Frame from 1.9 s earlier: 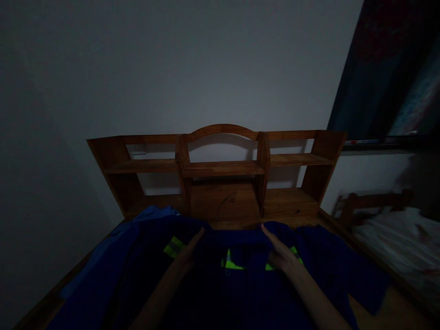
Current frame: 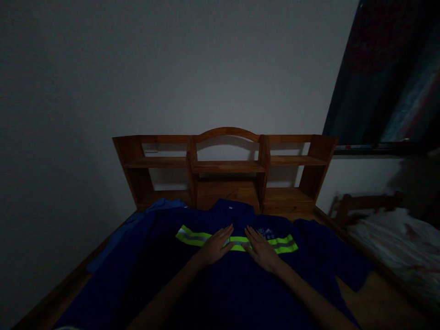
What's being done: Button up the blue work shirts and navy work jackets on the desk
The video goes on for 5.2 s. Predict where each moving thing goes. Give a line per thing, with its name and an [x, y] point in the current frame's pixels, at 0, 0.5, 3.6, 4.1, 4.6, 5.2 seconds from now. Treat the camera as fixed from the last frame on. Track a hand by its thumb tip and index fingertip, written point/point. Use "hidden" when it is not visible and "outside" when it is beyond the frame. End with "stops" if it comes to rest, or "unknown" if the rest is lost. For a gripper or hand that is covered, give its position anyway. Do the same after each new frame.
navy work jacket with reflective stripe: [235, 271] [234, 283] stops
left hand: [234, 245]/[237, 230] [234, 252]/[235, 240] [196, 236]/[197, 232] [191, 226]/[192, 218] [184, 241]/[181, 239] [184, 240]/[183, 238]
right hand: [247, 248]/[245, 230] [250, 249]/[250, 234] [192, 295]/[185, 267] [259, 314]/[247, 289] [294, 283]/[287, 257] unknown

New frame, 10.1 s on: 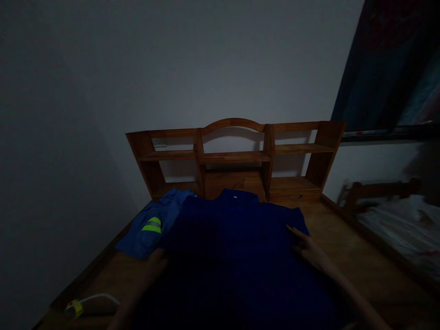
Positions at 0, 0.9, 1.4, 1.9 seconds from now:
navy work jacket with reflective stripe: [238, 257] [241, 262] [263, 258] [262, 258]
right hand: [296, 247]/[288, 225] [327, 257]/[324, 256] [347, 250]/[349, 235] [339, 273]/[333, 250]

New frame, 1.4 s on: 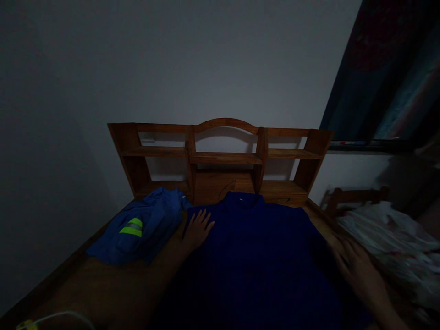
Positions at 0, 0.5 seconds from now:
right hand: [331, 252]/[332, 237] [323, 274]/[318, 252]

